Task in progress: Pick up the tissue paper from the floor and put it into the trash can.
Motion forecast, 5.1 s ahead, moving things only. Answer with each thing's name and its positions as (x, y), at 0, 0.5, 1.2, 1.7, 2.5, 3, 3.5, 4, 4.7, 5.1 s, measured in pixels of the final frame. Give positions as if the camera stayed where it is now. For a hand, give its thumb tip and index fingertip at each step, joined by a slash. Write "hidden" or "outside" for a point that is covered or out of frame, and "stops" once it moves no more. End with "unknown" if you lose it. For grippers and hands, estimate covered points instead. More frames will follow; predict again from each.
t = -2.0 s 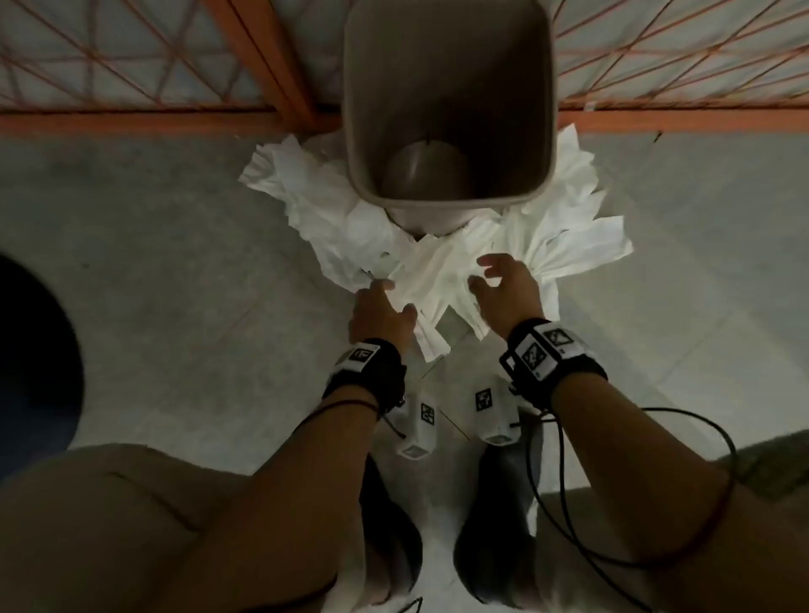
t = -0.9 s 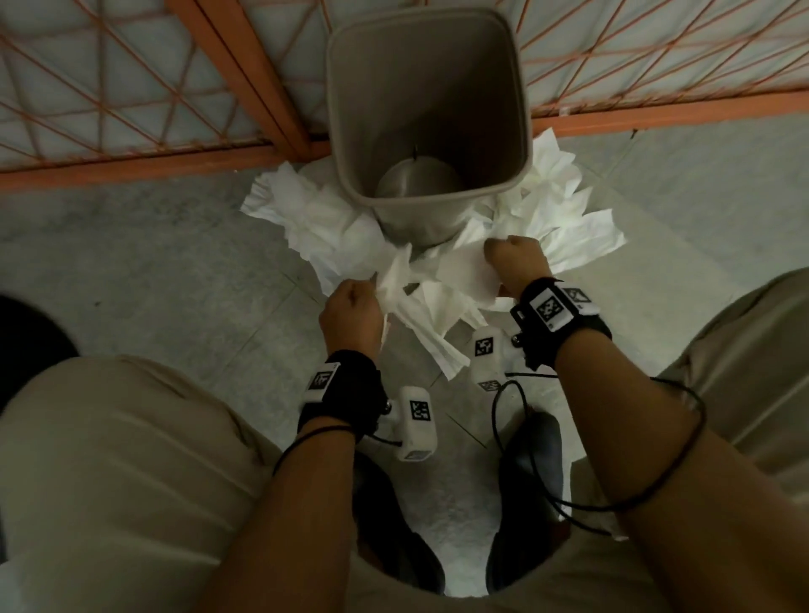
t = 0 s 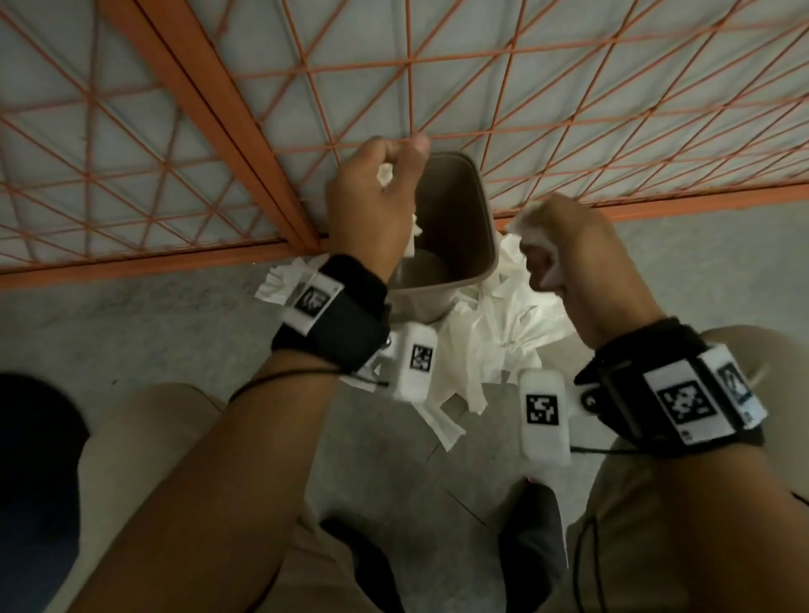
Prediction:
white tissue: (399, 209) (401, 255) (388, 265) (388, 265) hidden hidden hidden hidden hidden hidden
white tissue: (533, 238) (428, 239) (421, 265) (421, 265) (421, 265) (421, 265) hidden hidden hidden hidden
white tissue strip: (440, 423) (440, 423) (440, 423) (430, 422) (404, 306) hidden hidden hidden hidden hidden
white tissue: hidden hidden (472, 344) (475, 352) (523, 303) (509, 239) (438, 257) hidden hidden hidden
white tissue: hidden hidden hidden (439, 378) (439, 378) (439, 378) (439, 378) (439, 378) (415, 361) (395, 309)
white tissue: hidden hidden hidden hidden hidden hidden hidden hidden (465, 369) (471, 348)
left hand: (417, 134)/(415, 173) (384, 198)/(397, 202) (427, 412)/(422, 387) (412, 408)/(407, 410) (396, 272)/(398, 278) (429, 192)/(427, 210) (409, 346)/(415, 332) (428, 384)/(452, 356) (389, 346)/(397, 332) (372, 285)/(383, 252)
right hand: (527, 213)/(521, 233) (432, 168)/(419, 181) (526, 281)/(520, 280) (473, 383)/(482, 361) (550, 326)/(531, 299) (513, 200)/(522, 194) (402, 206)/(417, 157) (510, 335)/(510, 327) (457, 390)/(466, 397) (510, 347)/(503, 327)

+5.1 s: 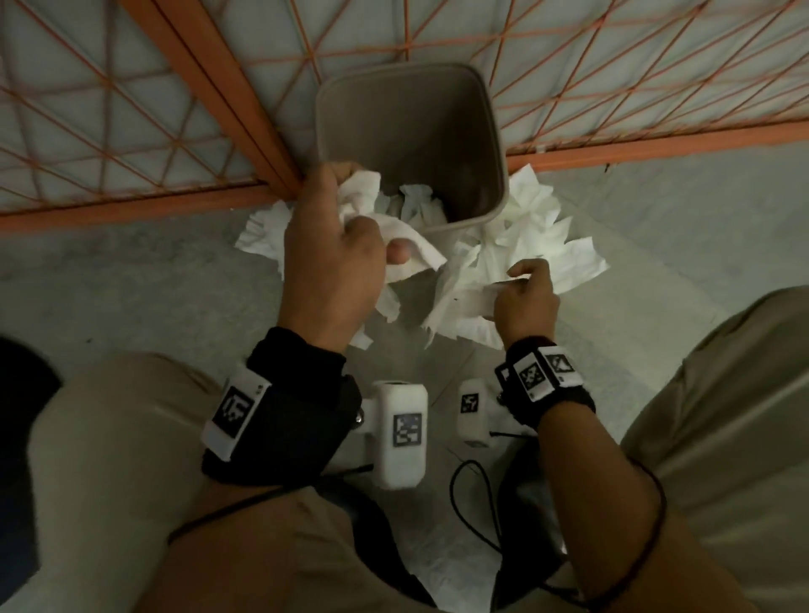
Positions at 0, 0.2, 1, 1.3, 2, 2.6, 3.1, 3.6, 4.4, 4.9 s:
white tissue: (386, 231) (376, 127) hidden hidden hidden hidden hidden hidden hidden hidden
white tissue: (470, 301) (504, 295) (411, 151) (406, 204) (406, 204) (406, 204) hidden hidden hidden hidden
white tissue: hidden hidden (431, 305) (431, 305) (457, 313) (502, 292) (424, 165) hidden hidden hidden
white tissue: hidden hidden hidden hidden (463, 315) (486, 308) (515, 239) (442, 182) hidden hidden
white tissue: hidden hidden hidden hidden hidden hidden (461, 316) (461, 316) (477, 309) (457, 342)
left hand: (360, 221)/(373, 179) (381, 117)/(385, 80) (357, 183)/(361, 150) (428, 302)/(432, 287) (414, 325)/(414, 317) (409, 290)/(409, 285) (400, 38)/(392, 128) (364, 123)/(382, 102) (473, 325)/(485, 312) (452, 333)/(450, 335)
right hand: (516, 297)/(509, 276) (543, 237)/(540, 228) (430, 102)/(428, 73) (555, 177)/(553, 168) (465, 325)/(479, 298) (497, 312)/(499, 313) (524, 204)/(540, 245) (446, 47)/(416, 99) (533, 332)/(549, 315) (538, 332)/(529, 331)

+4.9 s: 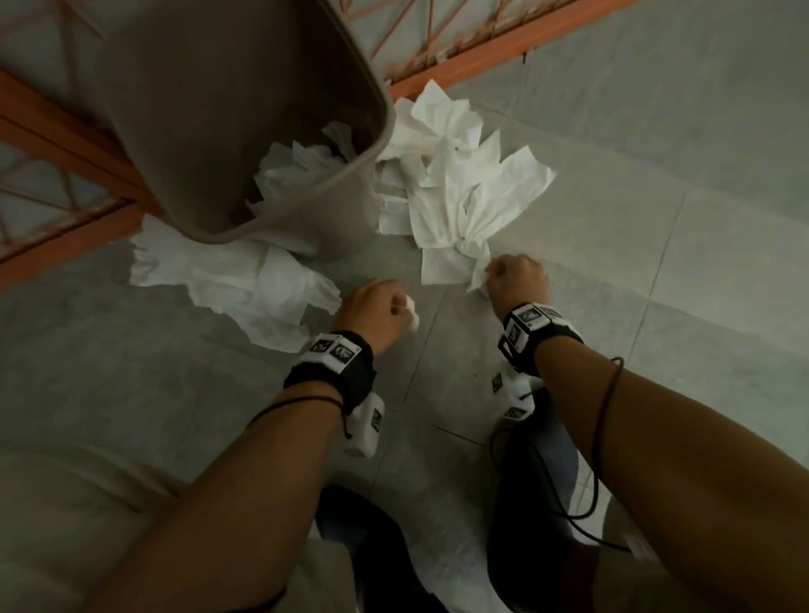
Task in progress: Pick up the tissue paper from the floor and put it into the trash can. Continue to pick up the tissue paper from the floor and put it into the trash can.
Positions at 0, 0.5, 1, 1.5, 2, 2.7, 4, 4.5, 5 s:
white tissue: (410, 313) (357, 249) hidden hidden hidden hidden hidden hidden hidden
white tissue: (480, 268) (472, 259) (393, 131) (310, 102) (299, 150) (299, 150) (299, 150) (299, 150) hidden
white tissue: hidden hidden hidden hidden hidden (450, 153) (330, 298) (214, 241) (181, 116)
white tissue: hidden hidden hidden hidden hidden hidden (457, 137) (463, 141) (494, 72)
left hand: (400, 306)/(399, 309) (375, 187)/(349, 211) (242, 39)/(267, 98) (167, 178)/(196, 131) (422, 258)/(433, 247) (452, 154)/(451, 129) (288, 278)/(282, 275) (264, 188)/(247, 154) outside/(196, 39)
right hand: (497, 272)/(488, 275) (499, 254)/(482, 249) (395, 20)/outside (168, 52)/(177, 18) (506, 91)/(487, 79) (450, 182)/(469, 173) (438, 167)/(454, 148) (471, 145)/(468, 142) (511, 69)/(512, 48)

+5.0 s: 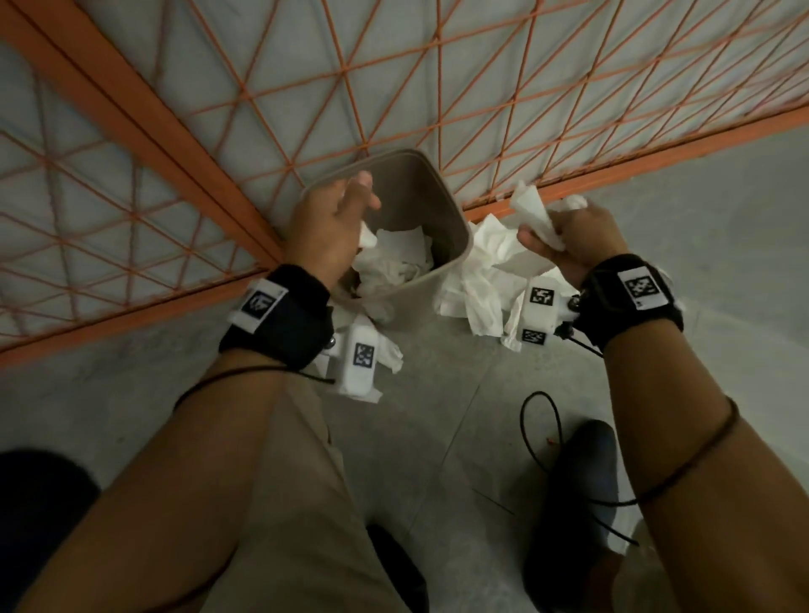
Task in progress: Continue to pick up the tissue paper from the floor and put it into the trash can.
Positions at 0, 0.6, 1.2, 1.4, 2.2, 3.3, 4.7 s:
white tissue: (537, 217) (396, 255) (396, 255) (396, 255) (396, 255) hidden hidden
white tissue: (483, 301) (483, 301) (483, 301) (483, 300) (478, 354) (346, 229) hidden
white tissue: (565, 269) (565, 269) (565, 269) (560, 289) (555, 321) (361, 202) hidden
white tissue: hidden hidden hidden hidden (467, 301) hidden (445, 302)
white tissue: hidden hidden (511, 287) (511, 287) (511, 287) hidden (482, 298)
left hand: (364, 171)/(382, 204) (334, 227)/(348, 213) (480, 336)/(490, 310) (484, 336)/(480, 326) (447, 329)/(451, 322) (322, 205)/(348, 203) (466, 341)/(462, 350)
right hand: (548, 222)/(549, 212) (415, 172)/(402, 160) (520, 325)/(540, 324) (510, 325)/(538, 324) (537, 343)/(532, 329) (374, 159)/(371, 170) (519, 315)/(518, 314)

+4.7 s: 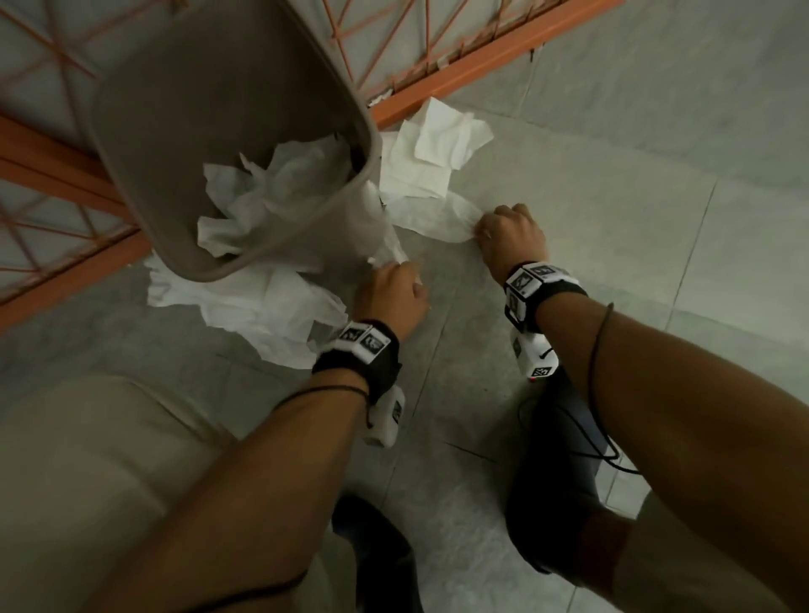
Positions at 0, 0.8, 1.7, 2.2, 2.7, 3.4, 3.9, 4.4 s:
white tissue: (380, 234) (245, 280) hidden hidden hidden hidden hidden hidden
white tissue: (412, 168) (412, 168) (412, 168) (412, 168) (411, 163) (446, 311) outside (142, 225)
white tissue: (450, 134) (450, 134) (450, 134) (450, 134) (439, 145) (485, 191) (452, 181) (216, 162)
white tissue: hidden hidden hidden hidden (398, 139) (398, 139) (398, 139) (414, 138)
left hand: (415, 282)/(413, 293) (225, 233)/(184, 224) (294, 177)/(321, 157) (438, 222)/(430, 199) (452, 229)/(436, 189) (427, 293)/(446, 283) outside/(52, 141) (169, 161)/(136, 43)
right hand: (484, 232)/(484, 231) (458, 167)/(458, 168) outside (449, 143)/(462, 105) (466, 140)/(472, 144) (511, 165)/(512, 165) (467, 30)/(439, 92) (129, 68)/(108, 27)

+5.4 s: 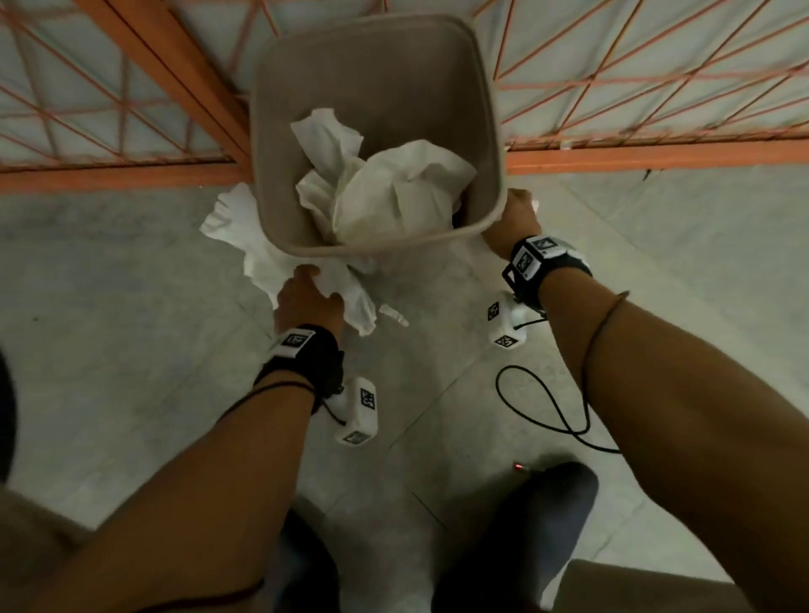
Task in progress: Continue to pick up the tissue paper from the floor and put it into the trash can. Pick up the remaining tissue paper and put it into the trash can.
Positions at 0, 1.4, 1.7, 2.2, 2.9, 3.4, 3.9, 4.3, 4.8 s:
white tissue: (303, 272) (264, 90) (341, 185) hidden hidden hidden hidden hidden hidden
white tissue: (532, 206) (476, 135) (378, 179) hidden hidden hidden hidden hidden hidden
white tissue: hidden hidden hidden (239, 244) (256, 235) (260, 225) (197, 262) (279, 99) (328, 169)
white tissue: hidden hidden hidden (251, 354) (330, 294) (351, 312) (262, 335) (374, 167) (387, 174)
left hand: (334, 293)/(316, 270) (281, 12)/outside (374, 167)/(369, 75) (222, 250)/(220, 219) (252, 251)/(229, 240) (262, 224)/(269, 245) (163, 234)/(185, 219) (249, 43)/(279, 56) (301, 127)/(358, 96)
right hand: (472, 214)/(478, 202) outside (369, 44)/(340, 39) (292, 163)/(261, 156) (334, 329)/(340, 289) (373, 319)/(378, 344) (260, 294)/(272, 299) outside (369, 126)/(387, 45)

